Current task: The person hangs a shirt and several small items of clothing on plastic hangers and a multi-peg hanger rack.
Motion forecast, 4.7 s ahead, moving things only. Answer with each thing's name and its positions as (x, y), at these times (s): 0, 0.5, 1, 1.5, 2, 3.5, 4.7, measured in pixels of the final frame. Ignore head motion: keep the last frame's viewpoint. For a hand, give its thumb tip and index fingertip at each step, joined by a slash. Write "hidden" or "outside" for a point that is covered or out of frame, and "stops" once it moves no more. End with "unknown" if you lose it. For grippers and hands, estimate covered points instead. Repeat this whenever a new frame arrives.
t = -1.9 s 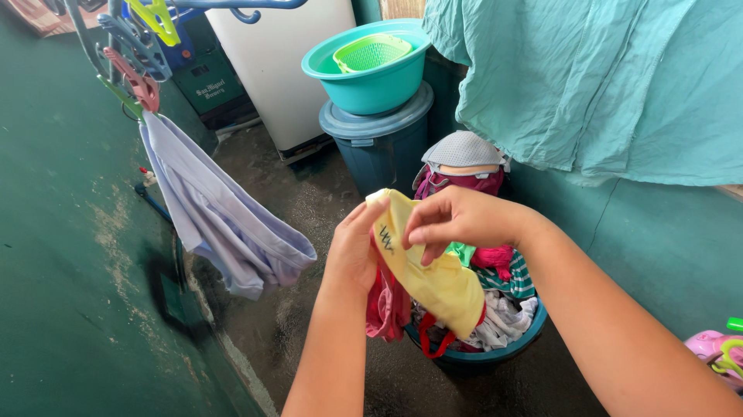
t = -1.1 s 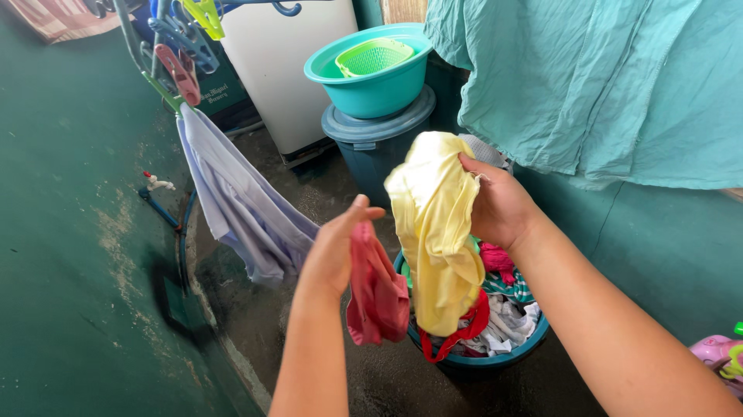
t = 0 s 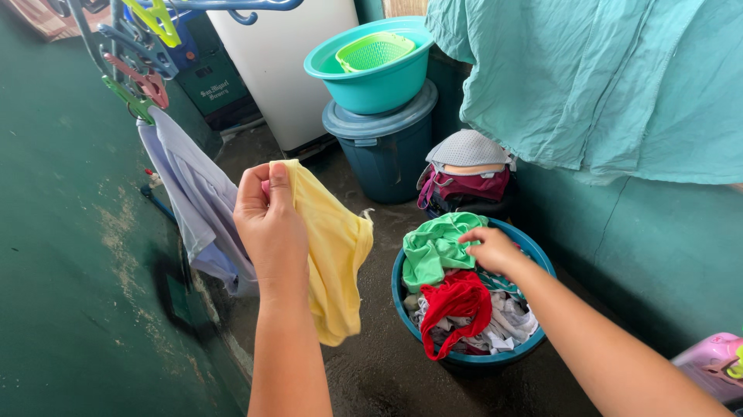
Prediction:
yellow underwear: (329, 249) (366, 293) (354, 302) (392, 342) (362, 308) (323, 304) (318, 311)
coral pink underwear: (266, 188) (330, 302) hidden hidden hidden hidden hidden
green underwear: (439, 246) (439, 246) (427, 239) (392, 264) (387, 267) (368, 249) hidden
left hand: (279, 165)/(293, 176) (330, 191)/(326, 215) (353, 216)/(335, 197) (390, 238)/(385, 235) (313, 179)/(341, 190) (303, 210)/(308, 216) (320, 215)/(315, 219)
right hand: (466, 251)/(460, 242) (445, 296)/(431, 295) (441, 227)/(441, 218) (451, 154)/(456, 150) (428, 244)/(422, 211) (479, 166)/(469, 161) (527, 165)/(511, 186)

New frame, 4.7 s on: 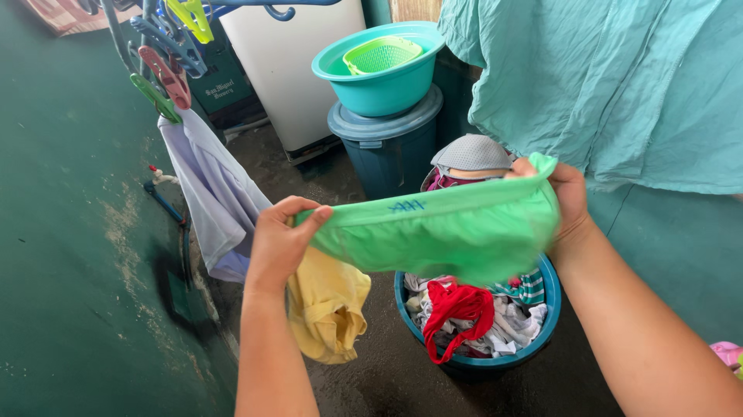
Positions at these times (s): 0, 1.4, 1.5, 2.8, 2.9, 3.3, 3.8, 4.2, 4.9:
yellow underwear: (326, 303) (256, 278) (233, 266) (214, 244) (211, 246) (212, 240) (211, 223) (230, 238) (267, 277)
coral pink underwear: hidden hidden hidden (228, 273) (221, 277) (224, 268) (236, 265) (247, 262) (263, 251)
green underwear: (439, 232) (344, 205) (322, 199) (269, 234) (270, 242) (280, 237) (278, 221) (284, 221) (233, 250)
blue hanger with pegs: (163, 35) (163, 35) (163, 35) outside outside outside outside outside outside
left hand: (331, 209)/(325, 213) (190, 138)/(169, 130) (152, 100)/(117, 71) (207, 118)/(220, 93) (209, 121)/(227, 85) (211, 113)/(214, 82) (228, 106)/(219, 83) (233, 92)/(204, 47) (250, 121)/(249, 96)
right hand: (538, 165)/(521, 185) (324, 107)/(330, 107) (301, 109)/(304, 101) (262, 135)/(262, 125) (263, 138)/(260, 131) (266, 139)/(266, 129) (275, 117)/(272, 108) (270, 106)/(270, 90) (264, 125)/(235, 162)

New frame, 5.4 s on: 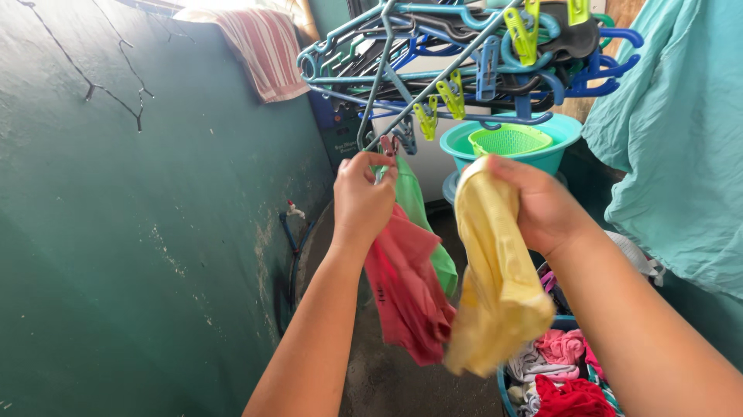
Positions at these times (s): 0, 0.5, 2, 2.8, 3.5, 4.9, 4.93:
yellow underwear: (496, 266) (466, 262) (462, 255) (425, 217) stops
coral pink underwear: (406, 284) (372, 267) (391, 283) (472, 302) (483, 259) (464, 261) (462, 261)
blue hanger with pegs: (418, 70) (424, 53) (441, 70) (446, 61) (452, 29) (456, 34) (456, 35)
left hand: (390, 172)/(389, 162) (396, 149)/(393, 111) (404, 147)/(385, 128) (458, 191)/(468, 165) (421, 128)/(395, 106) (449, 99)/(434, 116) (451, 100)/(436, 115)
right hand: (498, 157)/(478, 165) (473, 161)/(452, 173) (450, 169)/(452, 162) (474, 190)/(453, 201) (496, 151)/(480, 154) (471, 152)/(466, 147) (471, 149)/(465, 144)

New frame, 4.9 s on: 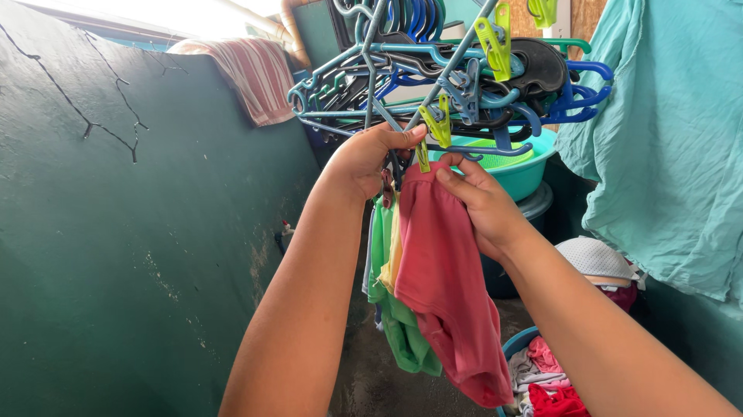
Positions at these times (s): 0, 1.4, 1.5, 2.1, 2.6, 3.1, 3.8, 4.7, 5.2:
coral pink underwear: (448, 278) (441, 246) stops
red underwear: (558, 402) (558, 402) (558, 402) (558, 402) (572, 386) (595, 323) (611, 329) (634, 393) (634, 393)
light grey underwear: hidden hidden hidden outside outside (602, 393) (581, 387) (530, 360) (527, 355)
blue hanger with pegs: (418, 70) (413, 153) stops
left hand: (421, 126)/(409, 141) (432, 197)/(427, 197) (483, 224)/(480, 224) (522, 353)/(524, 351) (504, 351)/(505, 351) (525, 368)/(524, 364) (533, 351)/(523, 314) (522, 293)/(513, 268) (513, 306)/(524, 302)
right hand: (443, 171)/(438, 167) (501, 224)/(498, 217) (518, 239)/(514, 232) (589, 372)/(596, 356) (569, 407)/(554, 381) (617, 339)/(600, 329) (596, 325)/(581, 316) (574, 373)/(556, 342) (558, 312)/(556, 317)

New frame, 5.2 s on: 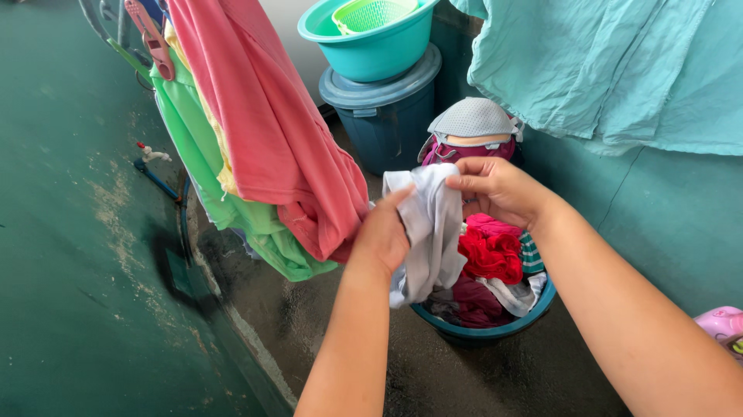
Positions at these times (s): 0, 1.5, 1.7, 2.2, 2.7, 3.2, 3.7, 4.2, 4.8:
light grey underwear: (427, 232) (421, 258) (425, 270) (441, 296) (438, 284) (416, 277) (385, 273) (363, 324) (336, 297)
teal striped boxer briefs: (531, 253) (521, 245) (508, 217) (480, 201) (476, 204) (421, 207) (409, 204) (446, 239) (429, 236)
left hand: (409, 185)/(420, 178) (409, 188)/(404, 197) (422, 195)/(402, 190) (466, 207)/(434, 175) (457, 205)/(431, 146) (369, 147)/(391, 166) (329, 140)/(344, 121) (322, 131)/(310, 120) (352, 149)/(361, 158)
right hand: (453, 180)/(451, 185) (503, 233)/(508, 236) (508, 180)/(526, 192) (472, 154)/(455, 142) (456, 178)/(436, 160) (442, 180)/(437, 177) (478, 163)/(445, 159) (427, 111)/(408, 107) (403, 18)/(377, 45)

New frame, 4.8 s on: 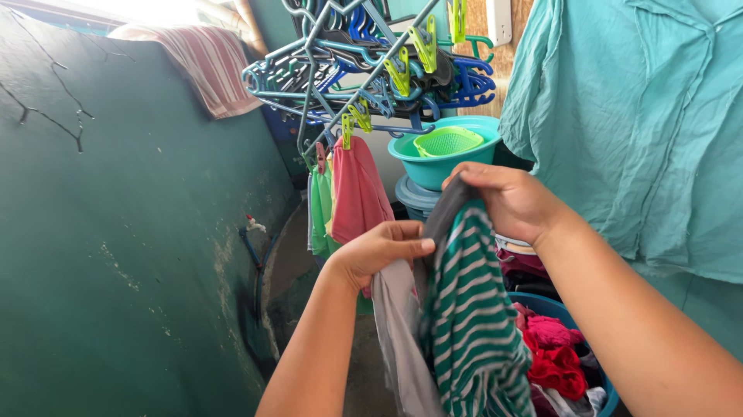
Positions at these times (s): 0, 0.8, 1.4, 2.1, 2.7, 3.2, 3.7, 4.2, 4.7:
light grey underwear: (402, 342) (362, 297) (367, 278) (381, 277) (363, 279) (371, 277) (374, 274) (376, 280) (382, 275)
teal striped boxer briefs: (474, 313) (422, 282) (426, 268) (433, 246) (437, 266) (432, 267) (425, 256) (430, 264) (426, 239)
blue hanger with pegs: (354, 58) (385, 28) (399, 23) (395, 18) (390, 20) (392, 18) (398, 20) (399, 24) (409, 25)
left hand: (428, 241)/(432, 248) (370, 137)/(356, 126) (380, 131)/(378, 92) (387, 132)/(395, 100) (380, 132)/(388, 103) (385, 120)/(379, 104) (385, 119)/(383, 106) (397, 127)/(391, 97) (369, 119)/(376, 100)
right hand: (470, 170)/(452, 182) (417, 151)/(396, 157) (408, 152)/(407, 139) (422, 143)/(411, 131) (413, 151)/(406, 143) (411, 150)/(408, 142) (413, 135)/(410, 130) (411, 124)/(397, 124) (429, 160)/(434, 151)

